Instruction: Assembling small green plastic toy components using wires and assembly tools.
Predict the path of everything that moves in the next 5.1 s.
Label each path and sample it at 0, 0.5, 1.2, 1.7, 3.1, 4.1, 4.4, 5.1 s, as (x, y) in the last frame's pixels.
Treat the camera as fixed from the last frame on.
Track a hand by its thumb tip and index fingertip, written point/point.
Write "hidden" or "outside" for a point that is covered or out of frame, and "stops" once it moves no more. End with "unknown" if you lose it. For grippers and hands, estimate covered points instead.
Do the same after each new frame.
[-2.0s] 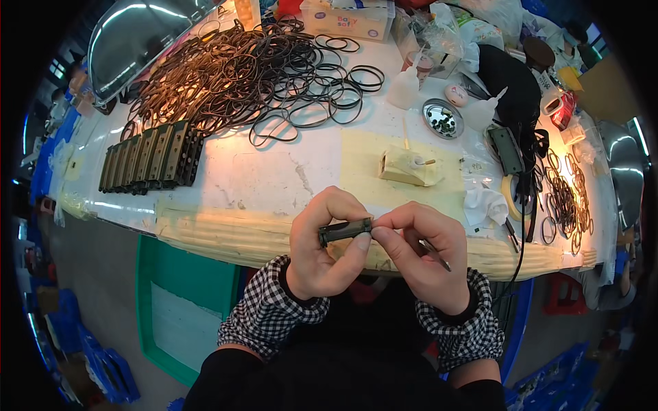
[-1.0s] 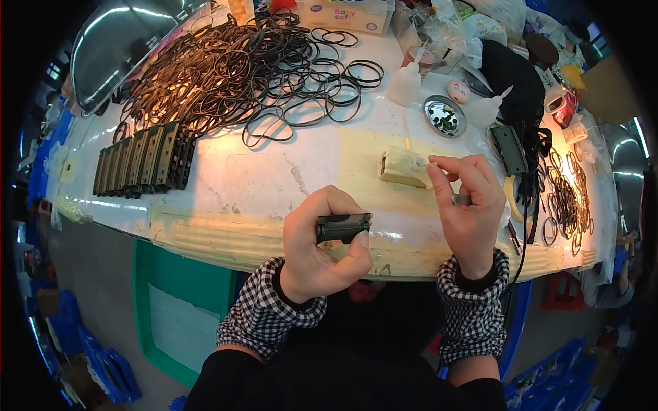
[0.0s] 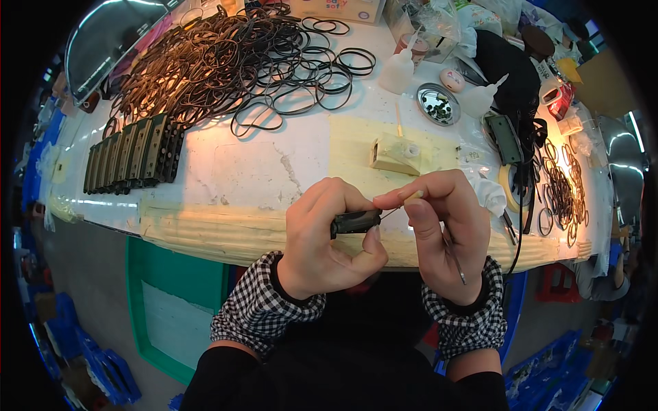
green toy tank hull: (356, 222) (340, 217) (350, 236) (349, 236) (347, 235) (345, 227) stops
metal tweezers: (451, 250) (482, 206) (461, 230) (455, 227) (493, 210) (415, 241) (416, 238) (418, 245)
glue applicator needle: (407, 201) (444, 155) (404, 181) (394, 183) (447, 152) (422, 140) stops
left hand: (372, 232)/(363, 215) (360, 231)/(354, 212) (330, 201)/(364, 196) (330, 203)/(367, 194) (329, 197)/(349, 203) (315, 211)/(326, 207) (315, 210)/(326, 206) (325, 228)/(330, 214)
right hand: (412, 201)/(408, 196) (449, 157)/(452, 154) (416, 179)/(409, 177) (403, 181)/(398, 181) (451, 154)/(457, 151) (377, 244)/(384, 213) (371, 237)/(378, 211) (370, 244)/(378, 230)

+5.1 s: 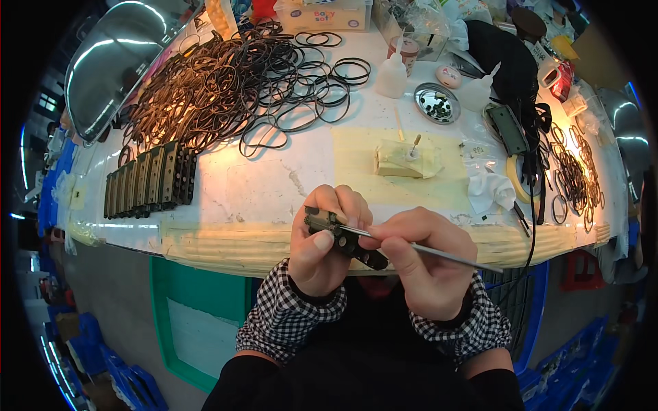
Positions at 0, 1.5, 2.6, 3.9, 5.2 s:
green toy tank hull: (344, 237) (348, 240) (351, 250) (352, 251) (352, 243)
metal tweezers: (419, 248) (418, 258) (463, 178) (455, 207) (421, 253)
glue applicator needle: (416, 143) (416, 143) (416, 143) (404, 190) (410, 145)
left hand: (328, 238)/(334, 224) (324, 240)/(338, 222) (328, 219)/(348, 220) (328, 220)/(352, 220) (325, 233)/(338, 220)
right hand: (373, 250)/(379, 236) (372, 255)/(379, 239) (438, 149)/(444, 129) (416, 178)/(418, 175) (371, 251)/(374, 227)

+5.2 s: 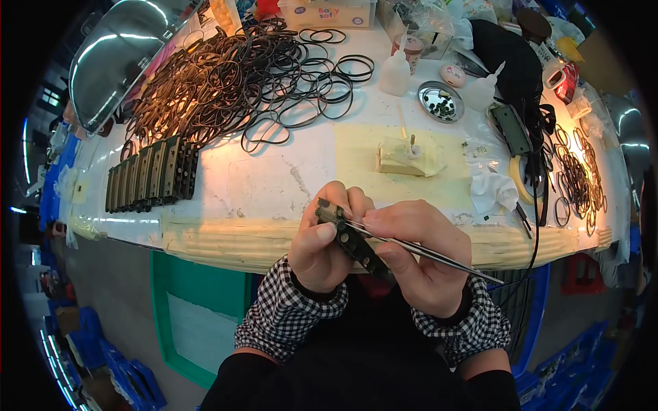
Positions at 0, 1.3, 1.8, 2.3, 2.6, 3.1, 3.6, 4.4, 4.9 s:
green toy tank hull: (352, 239) (345, 240) (348, 240) (343, 234) (341, 230) (348, 241) (345, 240) (344, 236) (342, 215)
metal tweezers: (422, 251) (416, 268) (418, 272) (410, 281) (396, 298) (409, 285) (402, 276) (448, 256) (412, 257)
right hand: (371, 248)/(374, 224) (363, 246)/(372, 238) (363, 249)/(371, 238) (362, 255)/(368, 242) (362, 260)/(366, 246) (362, 266)/(372, 244) (354, 259)/(363, 235) (402, 253)/(405, 230) (371, 251)/(390, 244)

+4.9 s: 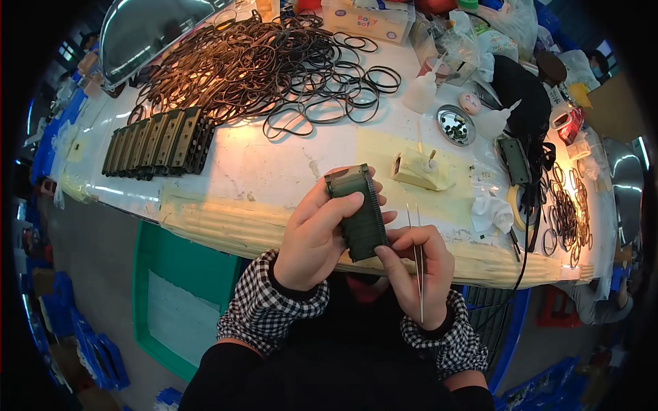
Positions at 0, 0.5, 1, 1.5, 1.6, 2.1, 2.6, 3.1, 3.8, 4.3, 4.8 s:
green toy tank hull: (358, 213) (345, 207) (294, 180) (284, 177) (280, 179) (286, 178) (277, 178) (286, 245) (337, 257) (341, 229) (328, 242)
metal tweezers: (417, 262) (416, 248) (395, 237) (228, 93) (224, 88) (235, 74) (252, 53) (478, 185) (489, 189) (475, 186) (469, 203)
black rubber track loop: hidden hidden hidden hidden hidden hidden hidden (342, 179) (398, 206) (413, 173) (389, 191)
left hand: (351, 193)/(369, 175) (342, 185)/(358, 169) (284, 160)/(298, 143) (271, 161)/(278, 150) (270, 161)/(277, 151) (274, 159)/(284, 146) (265, 161)/(277, 137) (258, 232)/(309, 172) (315, 253)/(364, 199) (339, 213)/(360, 184) (320, 223)/(358, 194)
right hand: (379, 251)/(398, 247) (375, 241)/(393, 235) (367, 220)/(370, 185) (240, 81)/(237, 76) (234, 74)/(235, 71) (246, 54)/(252, 53) (276, 49)/(257, 40) (402, 159)/(380, 153) (431, 186)/(414, 176) (450, 153)/(424, 167) (414, 191)/(397, 181)

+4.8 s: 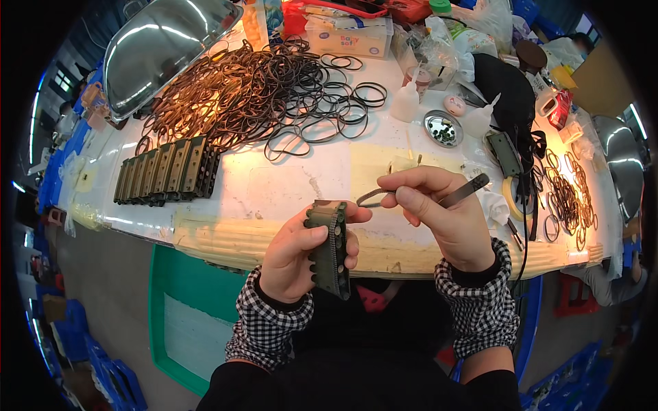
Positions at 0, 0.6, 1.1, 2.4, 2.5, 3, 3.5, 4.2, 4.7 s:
green toy tank hull: (329, 248) (332, 220) (344, 220) (347, 220) (346, 223) (360, 225) (361, 221) (347, 210) (355, 212)
metal tweezers: (452, 198) (461, 202) (412, 231) (385, 266) (405, 264) (410, 251) (411, 252) (379, 277) (365, 295)
black rubber track loop: (378, 196) (401, 169) (355, 196) (375, 202) (376, 206) (383, 234) (380, 240) (376, 210) (375, 215)
left hand: (320, 231)/(353, 203) (297, 199)/(333, 181) (339, 216)/(328, 174) (337, 207)/(341, 176) (337, 208)/(349, 182) (355, 219)/(371, 200) (359, 225)/(372, 202) (350, 207)/(351, 176) (362, 208)/(359, 180)
right hand: (400, 193)/(385, 187) (409, 185)/(407, 179) (362, 218)/(360, 211) (364, 224)/(364, 213) (381, 213)/(379, 196) (383, 216)/(383, 206) (388, 230)/(386, 214) (362, 241)/(370, 233) (358, 262)/(362, 253)

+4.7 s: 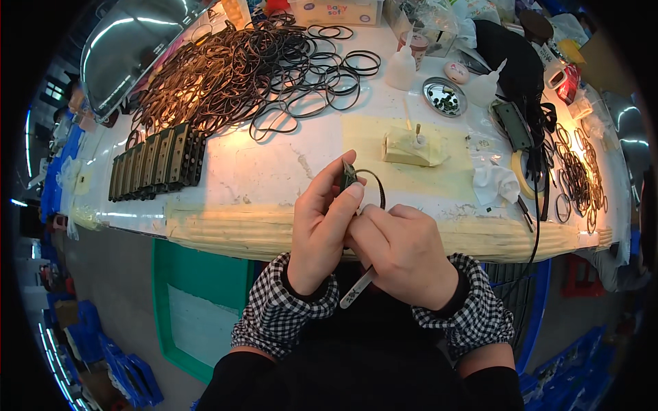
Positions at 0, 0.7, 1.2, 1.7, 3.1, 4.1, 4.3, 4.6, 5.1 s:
green toy tank hull: (347, 190) (353, 204) (350, 193) (340, 191) (344, 208) (361, 205) (362, 205) (366, 209) (369, 210)
metal tweezers: (362, 283) (417, 236) (427, 220) (423, 233) (420, 246) (411, 239) (417, 234) (412, 248) (431, 236)
black rubber track loop: (370, 193) (375, 206) (366, 211) (354, 211) (364, 199) (375, 220) stops
left hand: (354, 186)/(352, 155) (371, 213)/(372, 172) (363, 195)/(361, 164) (353, 188)/(352, 157) (351, 188)/(371, 178) (369, 209)/(383, 192) (369, 210)/(383, 197) (375, 220)/(389, 206) (374, 217)/(390, 202)
right hand: (354, 246)/(357, 237) (384, 196)/(378, 176) (376, 205)/(378, 188) (365, 228)/(369, 198) (385, 213)/(381, 186) (385, 197)/(383, 182) (384, 199)/(385, 186) (388, 202)/(387, 189) (392, 197)/(391, 191)

